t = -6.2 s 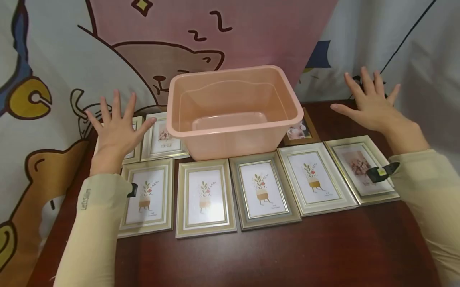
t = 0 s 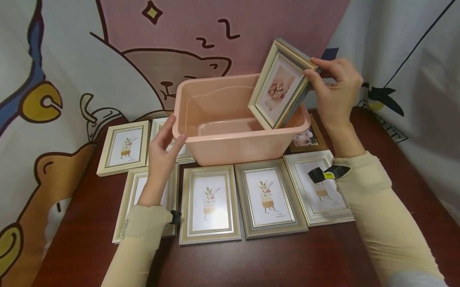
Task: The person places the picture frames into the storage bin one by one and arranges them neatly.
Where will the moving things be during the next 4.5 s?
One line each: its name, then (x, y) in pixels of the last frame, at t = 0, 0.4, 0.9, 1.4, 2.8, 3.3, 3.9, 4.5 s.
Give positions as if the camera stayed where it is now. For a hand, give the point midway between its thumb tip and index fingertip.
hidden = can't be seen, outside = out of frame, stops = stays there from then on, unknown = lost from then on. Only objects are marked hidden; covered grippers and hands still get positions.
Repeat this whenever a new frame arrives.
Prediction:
gold frame with pink bouquet photo and blue sides: (281, 86) (280, 99) (282, 107) (284, 109) stops
right hand: (315, 63) (306, 78) (301, 96) (304, 108) (319, 119) (327, 127) (332, 138) (333, 154)

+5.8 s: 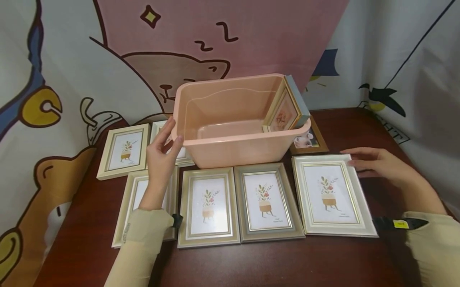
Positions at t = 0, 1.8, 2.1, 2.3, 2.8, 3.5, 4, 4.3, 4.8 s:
pearl white frame with plant print: (331, 195) hidden (380, 67) (376, 60) (363, 33) (306, 44) (288, 66) (279, 80) (274, 96)

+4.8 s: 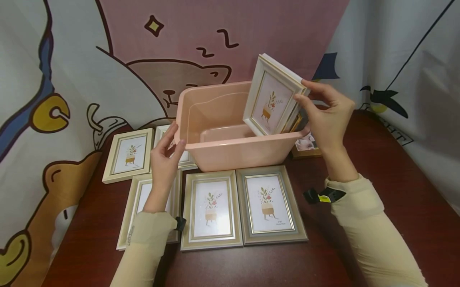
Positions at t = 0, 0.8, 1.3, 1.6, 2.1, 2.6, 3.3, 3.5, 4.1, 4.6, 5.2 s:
pearl white frame with plant print: (273, 100) (273, 108) (272, 112) (271, 114) (274, 114) stops
right hand: (306, 86) (295, 103) (290, 110) (286, 117) (291, 117) (297, 117) (315, 124) (320, 127) (312, 143) (301, 153) (294, 161)

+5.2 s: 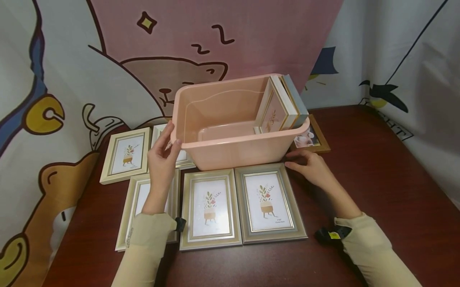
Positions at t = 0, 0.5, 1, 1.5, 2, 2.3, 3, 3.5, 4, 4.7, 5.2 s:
gray-silver frame with plant print: (268, 201) (269, 201) (271, 201) (270, 201) (272, 195) (275, 189) (277, 143) (280, 98) (272, 81) (271, 76) (265, 97)
right hand: (292, 159) (286, 168) (292, 163) (296, 160) (305, 154) (314, 146) (342, 108) (352, 72) (340, 63) (322, 60) (295, 87)

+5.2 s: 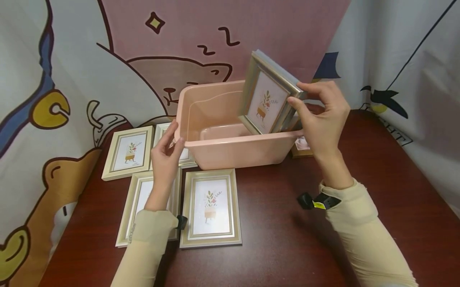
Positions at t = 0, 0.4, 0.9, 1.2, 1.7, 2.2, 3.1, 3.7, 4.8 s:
gray-silver frame with plant print: (268, 99) (270, 107) (269, 113) stops
small brown wooden frame with kitten photo: (302, 144) (302, 144) (302, 144) (302, 144) (302, 144) (302, 144) (305, 140) (308, 151) (316, 158)
right hand: (299, 89) (291, 101) (285, 108) (285, 113) (296, 107) (325, 95) (319, 127) (320, 134) (336, 131)

